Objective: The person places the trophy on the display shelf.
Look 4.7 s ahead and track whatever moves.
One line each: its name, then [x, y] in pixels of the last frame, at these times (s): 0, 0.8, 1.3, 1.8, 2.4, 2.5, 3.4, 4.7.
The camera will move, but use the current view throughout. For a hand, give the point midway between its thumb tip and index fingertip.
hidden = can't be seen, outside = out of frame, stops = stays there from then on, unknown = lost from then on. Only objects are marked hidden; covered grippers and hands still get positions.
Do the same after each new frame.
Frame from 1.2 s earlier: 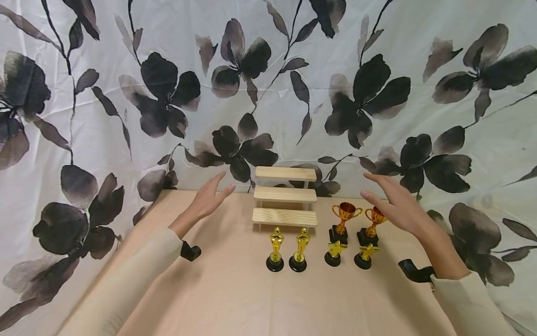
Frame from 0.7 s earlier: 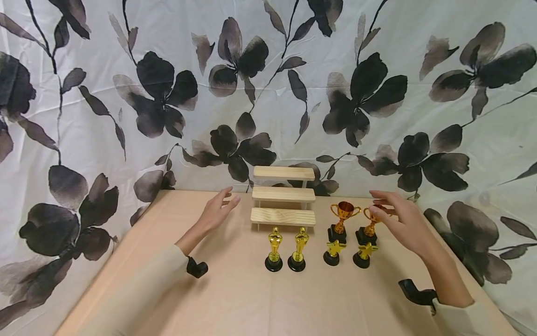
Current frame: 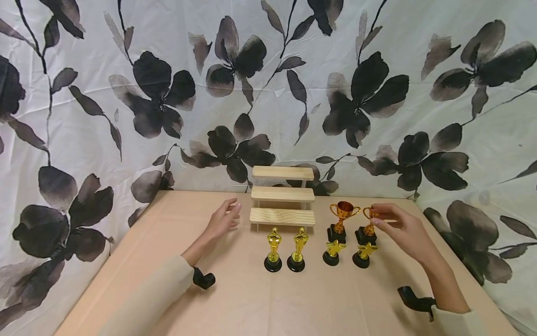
orange-gold trophy cup with black base: [370, 226] [370, 226] [370, 226] [372, 223] [372, 222] [371, 222] [374, 216] [385, 197]
left hand: [244, 201] [255, 212] stops
right hand: [379, 214] [400, 212] [383, 224] [377, 224] [373, 226] [373, 227] [376, 222] [384, 202]

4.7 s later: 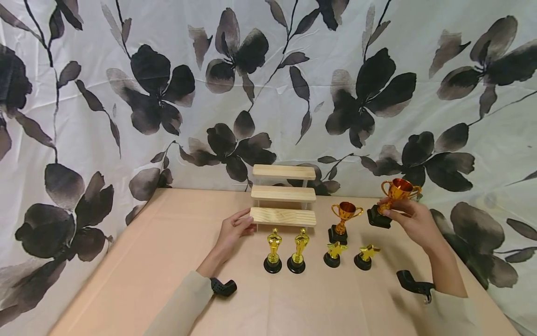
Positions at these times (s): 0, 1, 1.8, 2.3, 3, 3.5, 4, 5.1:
orange-gold trophy cup with black base: [391, 202] [374, 182] [355, 168] [341, 163] [323, 161] [317, 157] [312, 155] [299, 148]
right hand: [389, 206] [375, 188] [357, 176] [343, 172] [326, 169] [321, 165] [316, 161] [303, 154]

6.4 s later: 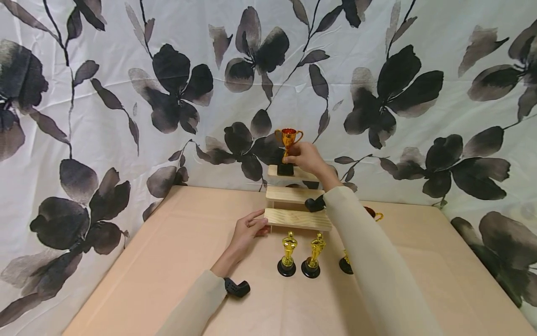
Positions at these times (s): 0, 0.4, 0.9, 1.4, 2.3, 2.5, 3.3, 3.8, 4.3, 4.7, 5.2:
right hand: [291, 158] [291, 159] [295, 157] [311, 156] [343, 173] [354, 181] [383, 206] [381, 213] [376, 218] [372, 221] [367, 227]

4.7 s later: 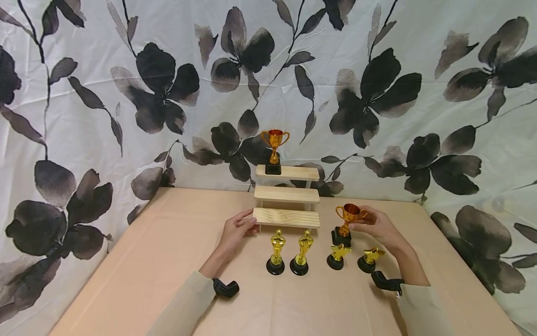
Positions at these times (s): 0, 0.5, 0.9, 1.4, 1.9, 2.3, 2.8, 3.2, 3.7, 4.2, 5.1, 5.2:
orange-gold trophy cup with black base: [347, 224] [346, 224] [347, 224] [347, 222] [349, 220] [349, 216] [350, 214] [350, 212] [350, 207] [344, 199] [335, 189] [334, 186]
right hand: [358, 218] [353, 224] [353, 224] [354, 221] [355, 217] [355, 214] [355, 211] [356, 210] [355, 204] [349, 197] [341, 187] [339, 185]

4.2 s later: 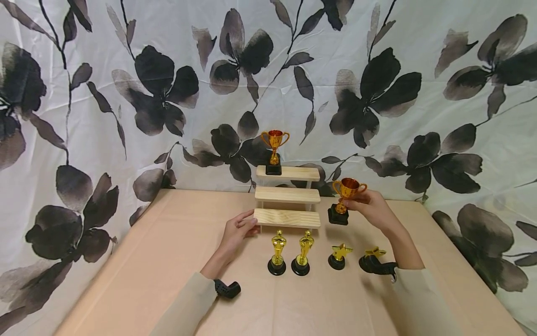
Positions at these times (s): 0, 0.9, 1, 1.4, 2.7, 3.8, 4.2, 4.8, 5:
orange-gold trophy cup with black base: [344, 200] [336, 190] [335, 187] [331, 183] [317, 161] [305, 151] stops
right hand: [349, 197] [341, 187] [340, 185] [336, 180] [322, 159] [310, 147] stops

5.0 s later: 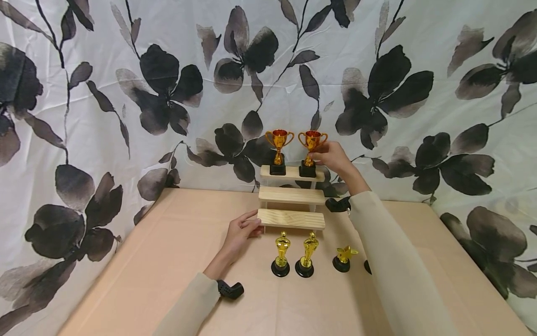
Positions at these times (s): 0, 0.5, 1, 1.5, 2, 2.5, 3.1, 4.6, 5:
gold star trophy with round black base: [368, 267] [368, 267] [368, 267] [368, 267] [368, 267] [376, 266] [377, 269] [375, 250] [373, 249]
right hand: [316, 152] [325, 151] [340, 174] [361, 205] [377, 244] [384, 259] [384, 265] [381, 248] [377, 247]

